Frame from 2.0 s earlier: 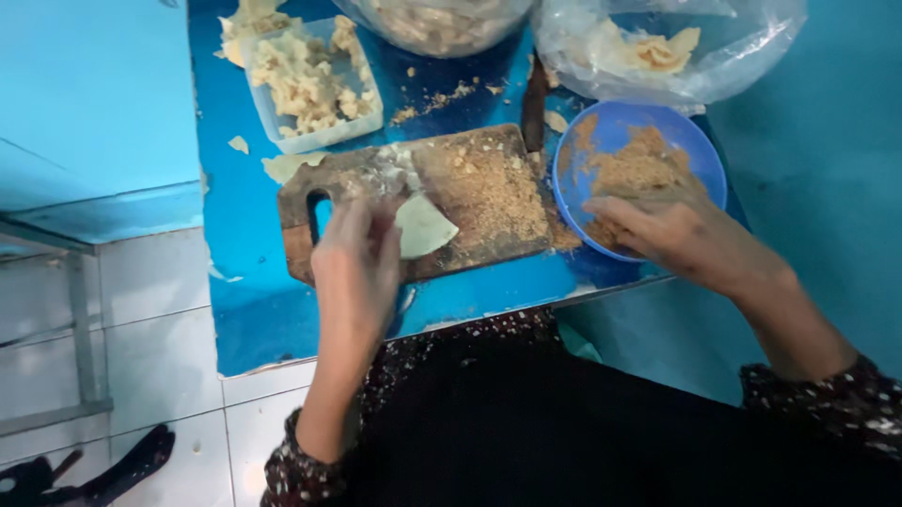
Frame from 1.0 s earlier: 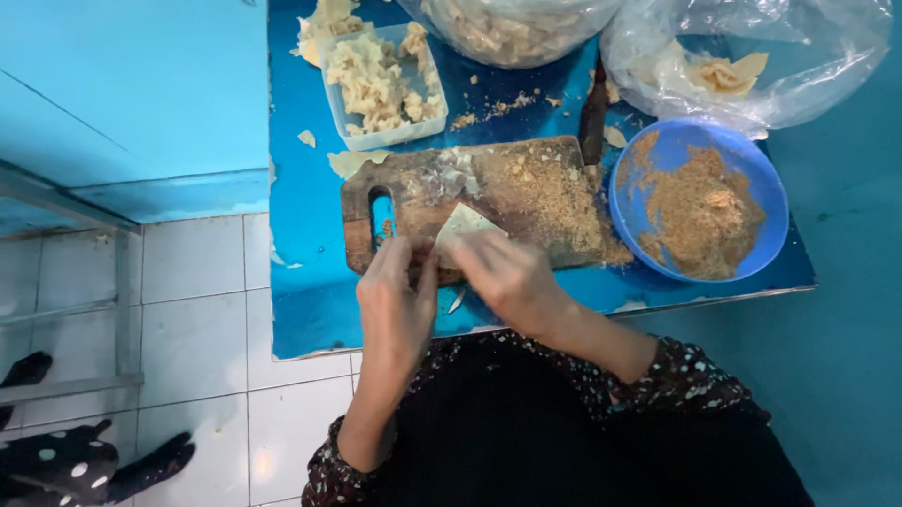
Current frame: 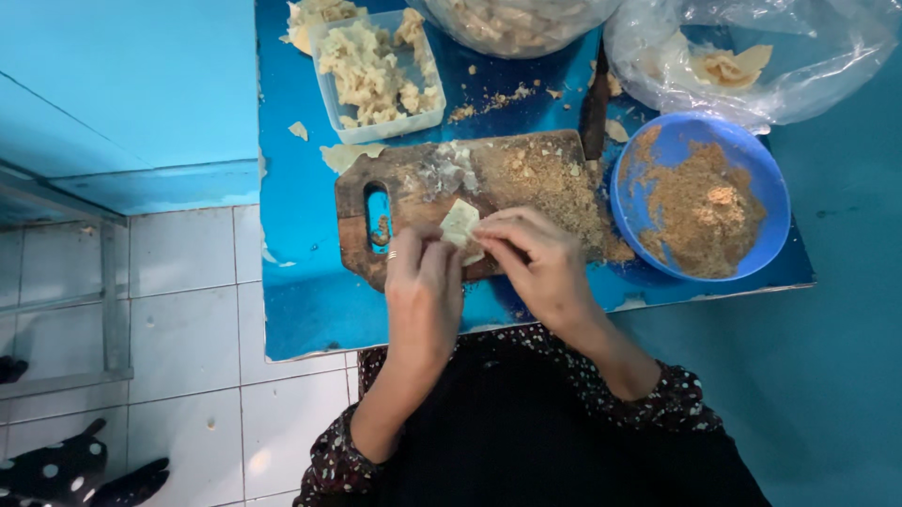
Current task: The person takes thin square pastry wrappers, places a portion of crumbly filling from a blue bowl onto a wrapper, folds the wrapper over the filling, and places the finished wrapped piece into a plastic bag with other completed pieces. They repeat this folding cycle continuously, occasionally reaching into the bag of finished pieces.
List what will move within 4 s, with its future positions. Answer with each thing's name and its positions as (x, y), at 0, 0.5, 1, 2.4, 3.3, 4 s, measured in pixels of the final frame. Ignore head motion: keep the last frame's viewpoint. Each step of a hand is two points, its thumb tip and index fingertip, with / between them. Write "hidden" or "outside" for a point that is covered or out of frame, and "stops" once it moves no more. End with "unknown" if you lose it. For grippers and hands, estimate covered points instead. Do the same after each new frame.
thin pastry wrapper: (461, 228) (455, 225) (457, 229) (445, 219) (446, 238) (469, 272)
left hand: (457, 252)/(451, 246) (440, 254)/(439, 243) (441, 262)/(437, 253) (385, 239)/(375, 200) (455, 269)/(446, 244) (460, 283)/(467, 265)
right hand: (486, 242)/(480, 226) (466, 253)/(469, 238) (473, 259)/(472, 244) (452, 222)/(452, 203) (457, 264)/(460, 251) (517, 259)/(497, 223)

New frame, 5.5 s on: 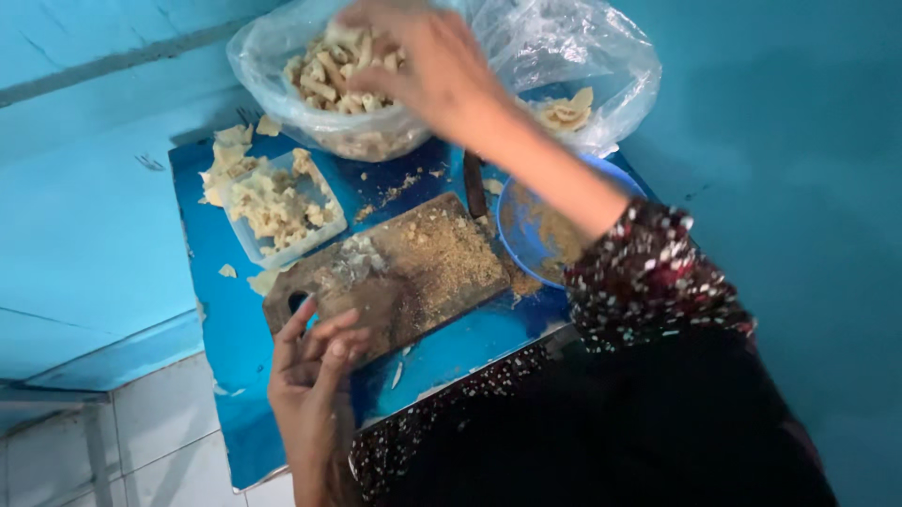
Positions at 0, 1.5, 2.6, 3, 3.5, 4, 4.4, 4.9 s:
stack of pastry wrappers: (564, 113) (509, 52) outside (528, 65) (525, 69) (537, 46) (294, 331) (331, 291)
left hand: (340, 340)/(309, 301) (170, 288)/(183, 265) (150, 335)/(160, 312) (155, 334)/(168, 313) (145, 339)/(154, 313) (122, 380)/(124, 361) (159, 371)/(159, 350) (266, 313)/(259, 272)
right hand: (348, 86)/(346, 37) (518, 59)/(523, 22) (514, 19)/outside (510, 61)/(517, 24) (532, 51)/(533, 37) (519, 35)/(529, 21) (293, 300)/(295, 285) (317, 267)/(313, 245)

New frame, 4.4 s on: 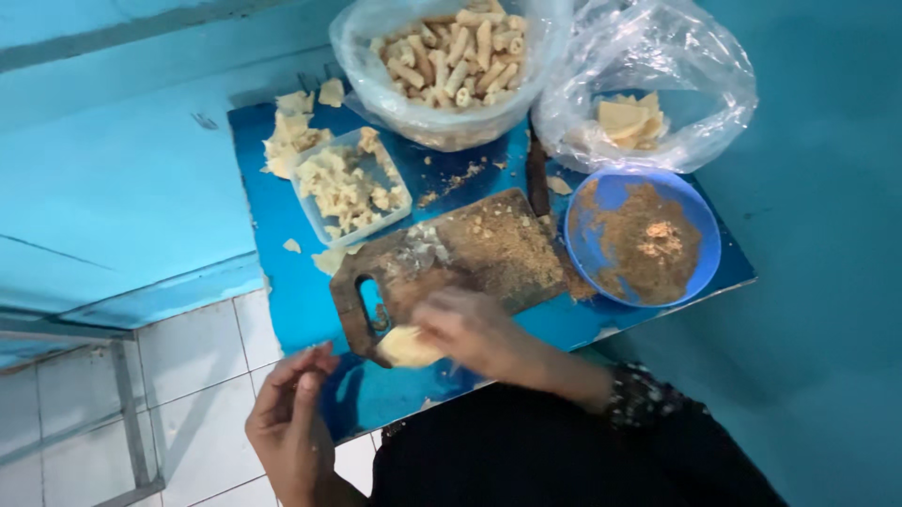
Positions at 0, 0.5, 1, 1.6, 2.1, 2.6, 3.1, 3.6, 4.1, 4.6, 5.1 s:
stack of pastry wrappers: (409, 345) (439, 317) (402, 301) (430, 275) (462, 273) (404, 307) (418, 309) (360, 333) (412, 308) (413, 318) (369, 329)
thin pastry wrapper: hidden hidden hidden (444, 320) (359, 344) (354, 350) stops
thin pastry wrapper: hidden hidden hidden hidden hidden hidden hidden hidden hidden (458, 283) (440, 294)
left hand: (310, 375)/(307, 357) (413, 344)/(399, 302) (382, 334)/(398, 308) (430, 329)/(403, 287) (341, 350)/(327, 320) (390, 334)/(409, 318) (421, 337)/(426, 328) (339, 349)/(354, 337) (413, 338)/(416, 328) (411, 327)/(406, 316) (371, 335)/(359, 317)
right hand: (429, 331)/(431, 318) (457, 309)/(450, 286) (425, 321)/(419, 285) (458, 274)/(441, 261) (483, 265)/(476, 256) (432, 350)/(420, 320) (448, 326)/(444, 312) (458, 292)/(460, 280) (441, 326)/(436, 307) (471, 289)/(463, 274) (450, 325)/(438, 307)

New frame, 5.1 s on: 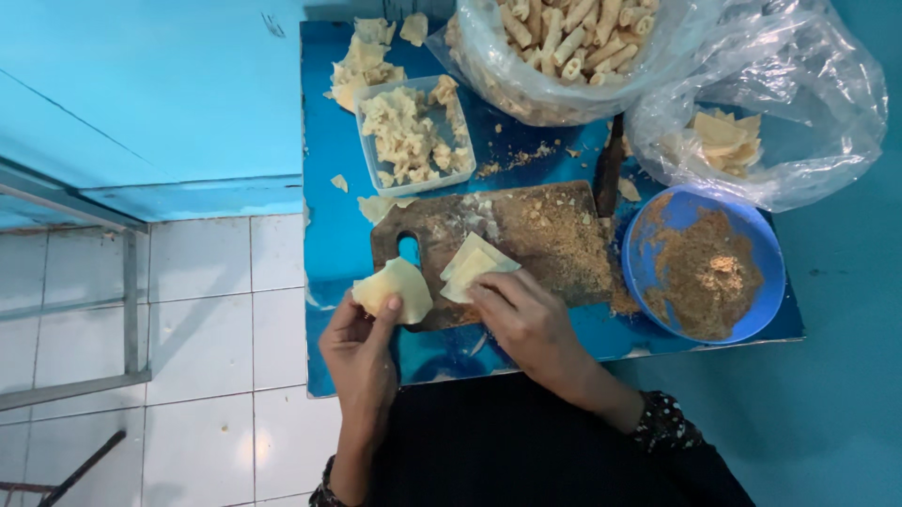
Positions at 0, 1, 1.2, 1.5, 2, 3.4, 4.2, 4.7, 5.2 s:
stack of pastry wrappers: (393, 292) (453, 290) (451, 291) (450, 292) (457, 292) (377, 302) (363, 305) stops
left hand: (394, 298)/(385, 277) (454, 312)/(449, 290) (455, 312)/(449, 293) (466, 317)/(450, 299) (475, 322)/(452, 289) (364, 336)/(373, 300) (474, 334)/(481, 302) (478, 343)/(482, 312) (473, 335)/(476, 305)
right hand: (477, 309)/(470, 288) (478, 315)/(473, 298) (483, 300)/(474, 291) (482, 302)/(473, 298) (488, 303)/(479, 294) (460, 346)/(466, 322) (511, 262)/(490, 237) (498, 296)/(458, 255) (434, 201)/(396, 174)

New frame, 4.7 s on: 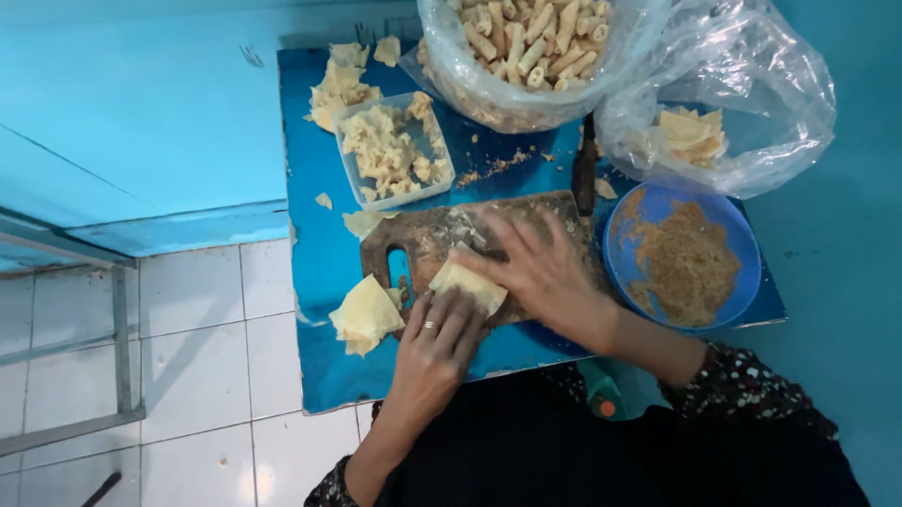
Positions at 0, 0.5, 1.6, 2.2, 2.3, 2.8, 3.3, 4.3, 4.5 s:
left hand: (477, 338)/(478, 307) (472, 330)/(472, 300) (453, 344)/(453, 314) (453, 345)/(457, 314) (453, 347)/(456, 315) (458, 352)/(465, 317) (482, 348)/(490, 314) (479, 325)/(473, 304) (473, 322)/(466, 303)
right hand: (492, 291)/(451, 252) (424, 203)/(385, 179) (475, 232)/(436, 220) (493, 254)/(451, 242) (497, 270)/(459, 256) (492, 307)/(473, 263) (633, 293)/(608, 255) (732, 314)/(767, 266) (692, 315)/(752, 279)

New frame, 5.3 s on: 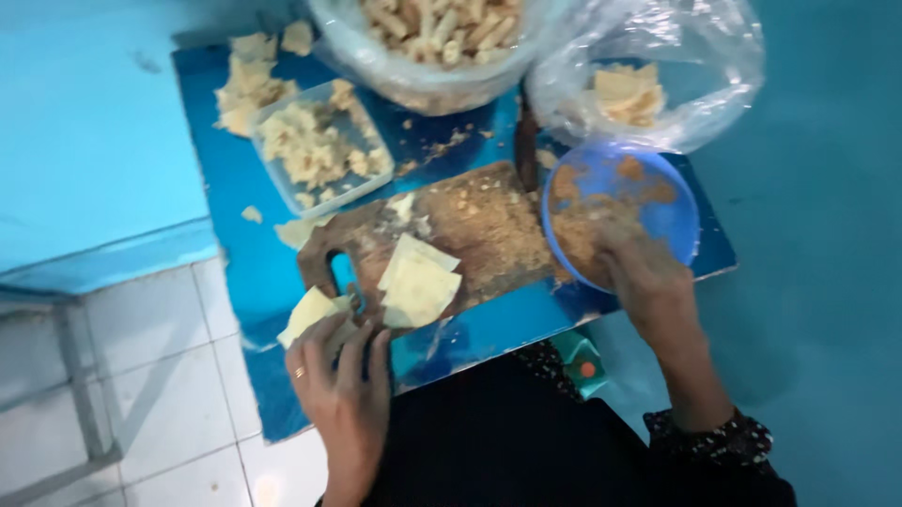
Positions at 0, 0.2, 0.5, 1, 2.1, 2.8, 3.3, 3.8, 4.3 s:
thin pastry wrapper: (420, 289) (420, 289) (420, 289) (425, 287) (425, 284) (420, 281) (424, 267) (423, 268) (406, 265)
left hand: (384, 335)/(368, 323) (388, 332)/(367, 324) (400, 329)/(386, 327) (399, 322)/(390, 319) (424, 333)/(411, 310) (409, 324)/(401, 315) (410, 305)/(402, 294) (403, 307)/(400, 292) (404, 319)/(368, 289)
right hand: (601, 256)/(602, 233) (599, 246)/(617, 208) (447, 305)/(445, 287) (455, 288)/(457, 267) (447, 322)/(436, 299) (431, 315)/(427, 301) (422, 299)/(420, 283) (417, 299)/(413, 280) (389, 258)/(406, 241)

